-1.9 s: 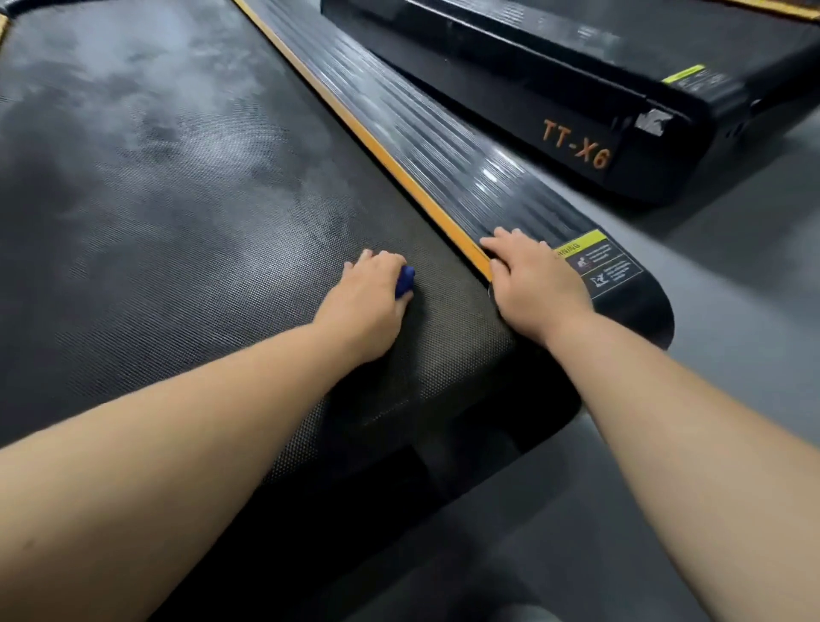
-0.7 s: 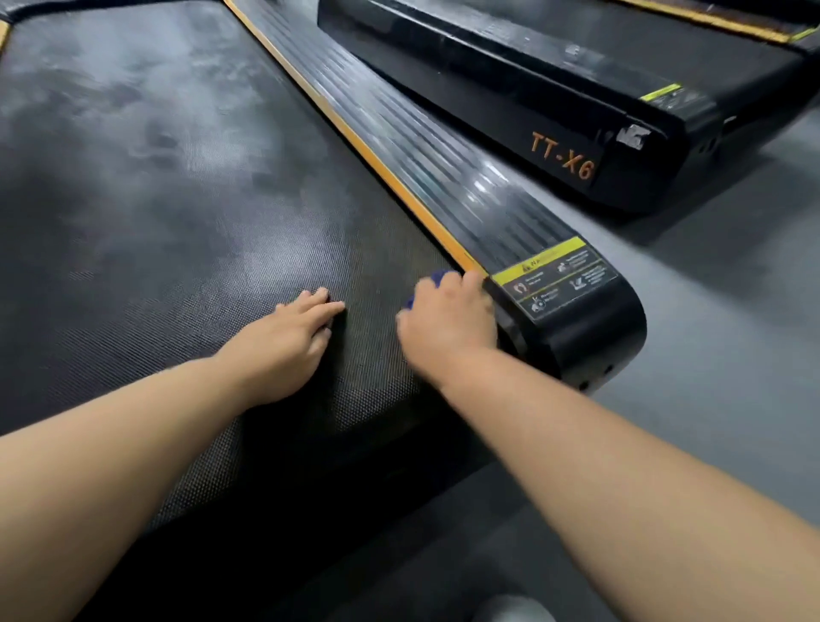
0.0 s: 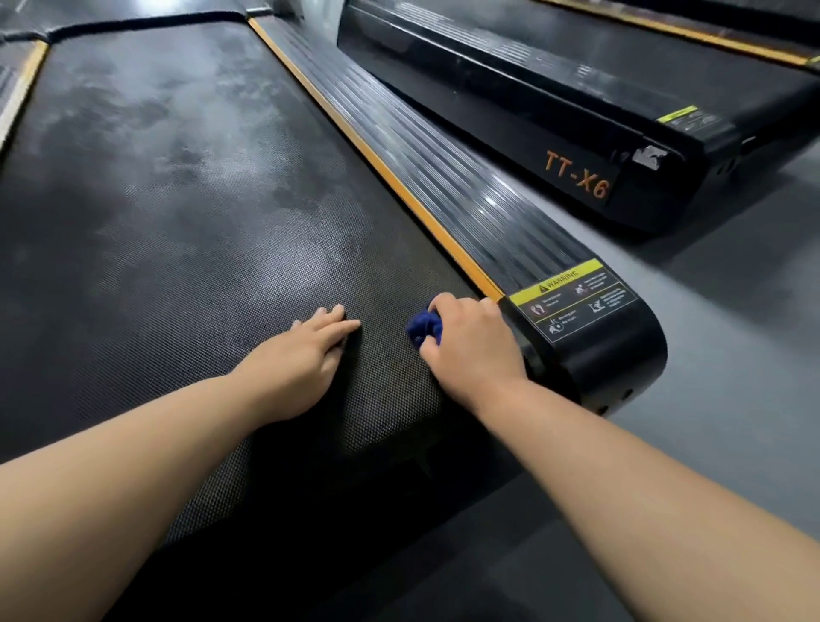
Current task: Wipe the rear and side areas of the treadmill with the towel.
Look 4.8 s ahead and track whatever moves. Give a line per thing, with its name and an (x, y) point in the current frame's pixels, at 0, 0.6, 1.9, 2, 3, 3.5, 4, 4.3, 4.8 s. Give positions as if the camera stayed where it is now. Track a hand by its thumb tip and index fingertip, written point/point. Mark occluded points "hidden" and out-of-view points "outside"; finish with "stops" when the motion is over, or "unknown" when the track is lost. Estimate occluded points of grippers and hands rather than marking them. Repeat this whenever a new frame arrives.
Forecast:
dark blue towel: (425, 328) (439, 288) (329, 352) (352, 339) (425, 362) (450, 362) (422, 371) (389, 388) (357, 414)
left hand: (342, 341)/(362, 312) (269, 342)/(265, 305) (294, 353)/(270, 303) (293, 352)/(269, 301) (284, 462)/(255, 447) (282, 455)/(253, 420) (274, 459)/(253, 416) (275, 469)/(252, 426) (218, 511)/(203, 468)
right hand: (427, 329)/(437, 305) (451, 294)/(438, 276) (311, 366)/(327, 351) (352, 345)/(354, 331) (426, 360)/(418, 341) (451, 366)/(445, 345) (429, 379)/(422, 360) (393, 406)/(389, 387) (366, 434)/(358, 408)

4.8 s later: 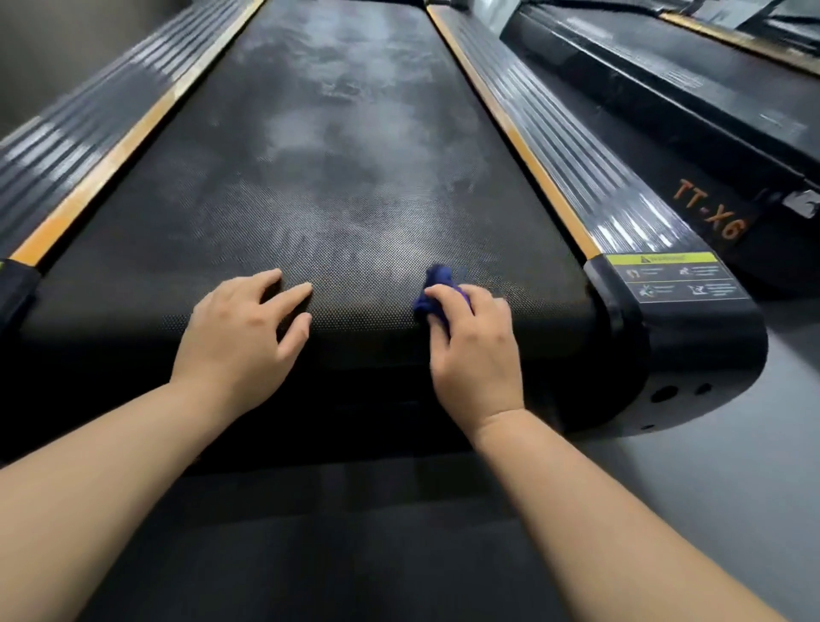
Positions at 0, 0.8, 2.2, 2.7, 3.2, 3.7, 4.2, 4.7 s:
dark blue towel: (437, 294) (443, 272) (235, 281) (195, 276) (137, 264) (149, 255) (214, 215) (197, 204)
left hand: (308, 316)/(300, 295) (241, 335)/(253, 298) (208, 267)/(202, 256) (168, 266)/(159, 265) (119, 256)/(109, 263) (130, 264)/(131, 256) (191, 199)/(197, 201) (193, 208)/(197, 207)
right hand: (439, 310)/(438, 292) (448, 276)/(444, 260) (399, 283)/(397, 264) (392, 287)/(389, 265) (326, 285)/(327, 268) (278, 282)/(282, 268) (369, 249)/(368, 234) (383, 244)/(376, 235)

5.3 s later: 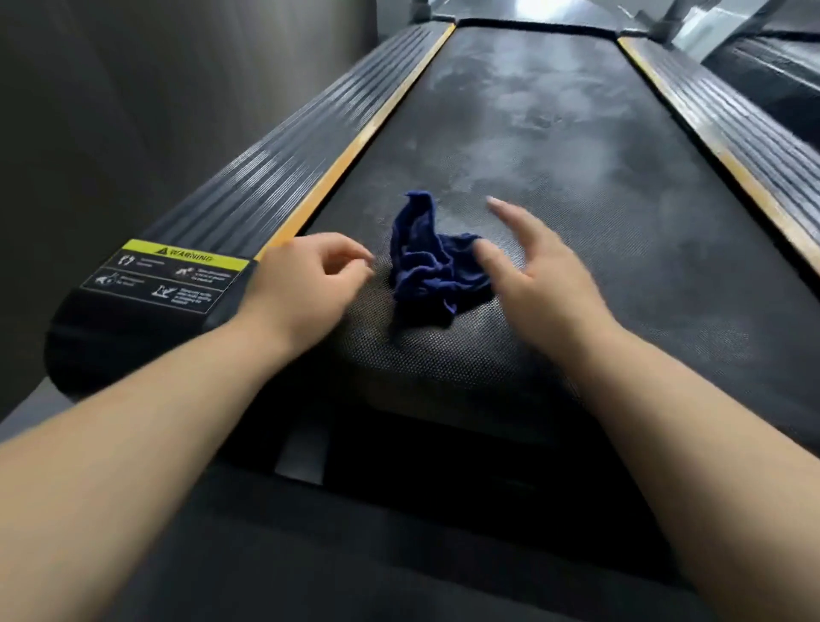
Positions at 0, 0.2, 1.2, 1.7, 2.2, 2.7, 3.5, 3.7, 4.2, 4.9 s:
dark blue towel: (433, 263) (383, 257) (281, 347) (303, 361) (369, 389) (340, 394) (526, 425) (445, 399) (589, 417) (721, 442)
left hand: (367, 264)/(374, 259) (325, 290)/(337, 271) (187, 288)/(232, 270) (211, 284)/(255, 270) (312, 314)/(339, 305) (261, 310)/(289, 305) (300, 335)/(329, 321) (394, 326)/(416, 305) (498, 362)/(488, 329) (724, 498)/(757, 484)
right hand: (479, 239)/(488, 192) (374, 272)/(373, 244) (305, 390)/(284, 375) (337, 390)/(318, 372) (414, 411)/(389, 396) (377, 423)/(343, 408) (569, 452)/(525, 421) (496, 417)/(458, 389) (649, 434)/(614, 401) outside

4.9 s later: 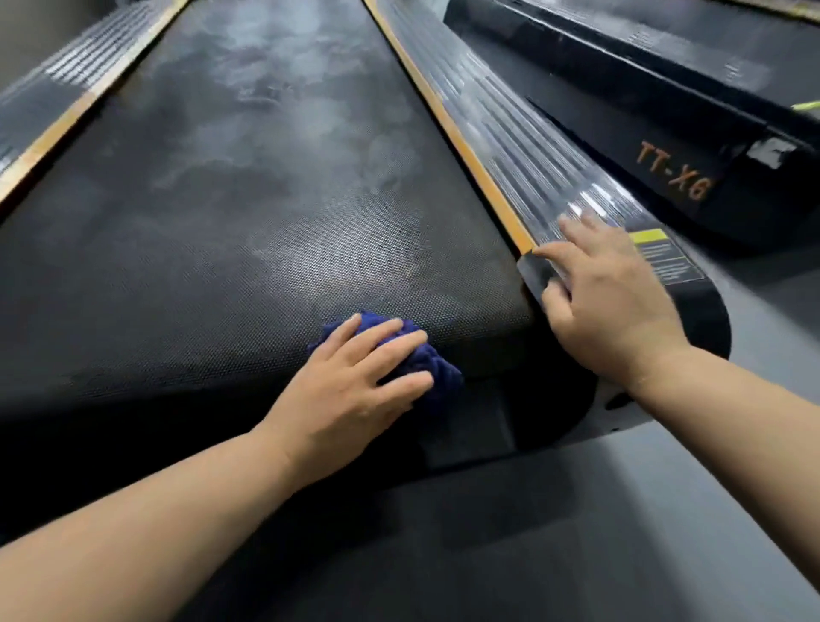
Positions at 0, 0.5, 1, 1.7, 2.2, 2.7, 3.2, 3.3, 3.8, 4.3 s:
dark blue towel: (391, 353) (420, 336) (459, 352) (474, 352) (449, 341) (316, 368) (139, 388) (147, 387) (283, 356) (24, 443)
left hand: (407, 397)/(424, 375) (432, 374)/(467, 353) (477, 387)/(470, 392) (483, 403)/(465, 406) (465, 403)/(455, 406) (335, 432)/(331, 439) (153, 461)/(177, 462) (153, 458)/(174, 458) (284, 430)/(297, 428) (53, 490)/(99, 485)
right hand: (554, 286)/(540, 259) (586, 253)/(565, 238) (584, 282)/(562, 266) (588, 291)/(563, 272) (541, 289)/(524, 266) (363, 318)/(356, 300) (215, 306)/(213, 286) (195, 297)/(192, 279) (319, 267)/(318, 257) (304, 280)/(301, 261)

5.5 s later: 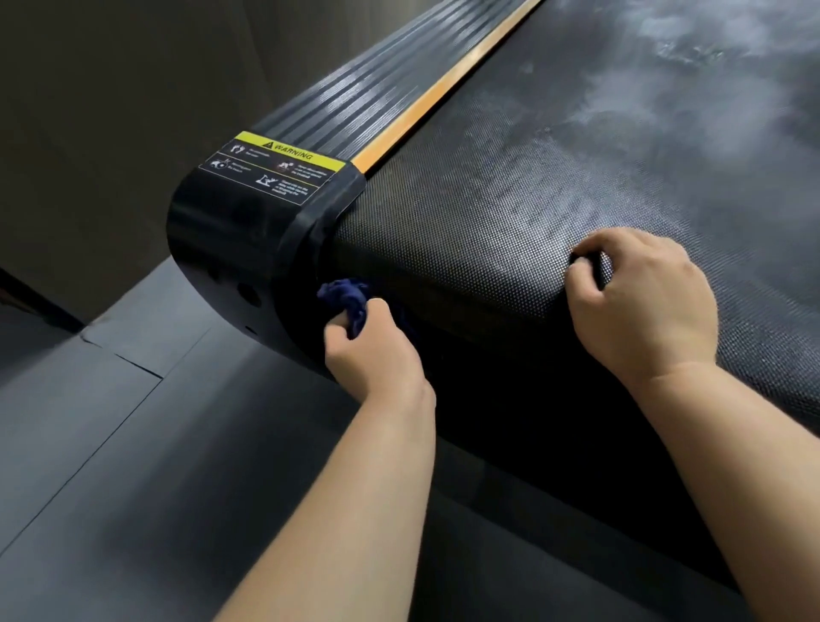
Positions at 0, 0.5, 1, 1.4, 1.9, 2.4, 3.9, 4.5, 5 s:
dark blue towel: (351, 301) (362, 291) (353, 284) (518, 360) (628, 345) (700, 186) (772, 301) (658, 303) (661, 213)
left hand: (377, 308)/(372, 306) (375, 297)/(355, 279) (371, 299)/(356, 278) (516, 384)/(510, 358) (644, 316)/(636, 297) (641, 102)/(677, 73) (733, 292)/(727, 257) (595, 243)/(580, 258) (658, 177)/(677, 182)
right hand: (580, 252)/(575, 251) (589, 257)/(577, 257) (590, 256)/(581, 256) (626, 240)/(604, 243) (742, 311)/(678, 286) outside outside (752, 305)/(727, 308) (786, 206)/(771, 239)

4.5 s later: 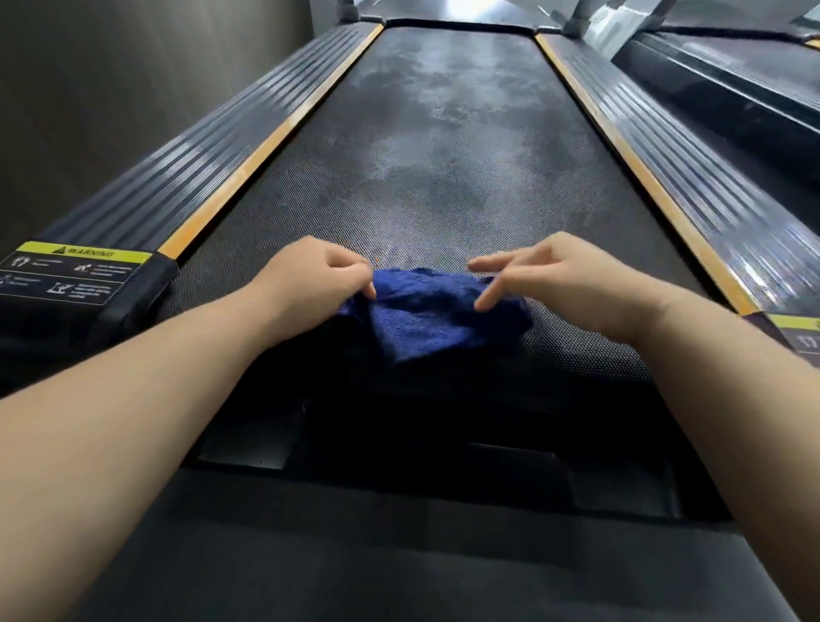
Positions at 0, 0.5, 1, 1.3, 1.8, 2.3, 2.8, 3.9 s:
dark blue towel: (433, 314) (415, 247) (441, 266) (199, 257) (141, 448) (171, 401) (193, 416) (295, 408)
left hand: (376, 280)/(375, 293) (402, 223)/(419, 223) (418, 296)/(443, 225) (208, 269)/(173, 261) (166, 451)/(151, 471) (203, 395)/(194, 398) (205, 429)/(197, 421) (321, 410)/(302, 394)
right hand: (485, 300)/(472, 306) (487, 227)/(493, 250) (459, 278)/(461, 233) (383, 262)/(397, 213) (320, 306)/(316, 289) (315, 327)/(326, 287) (316, 329)/(329, 291) (316, 319)/(326, 287)

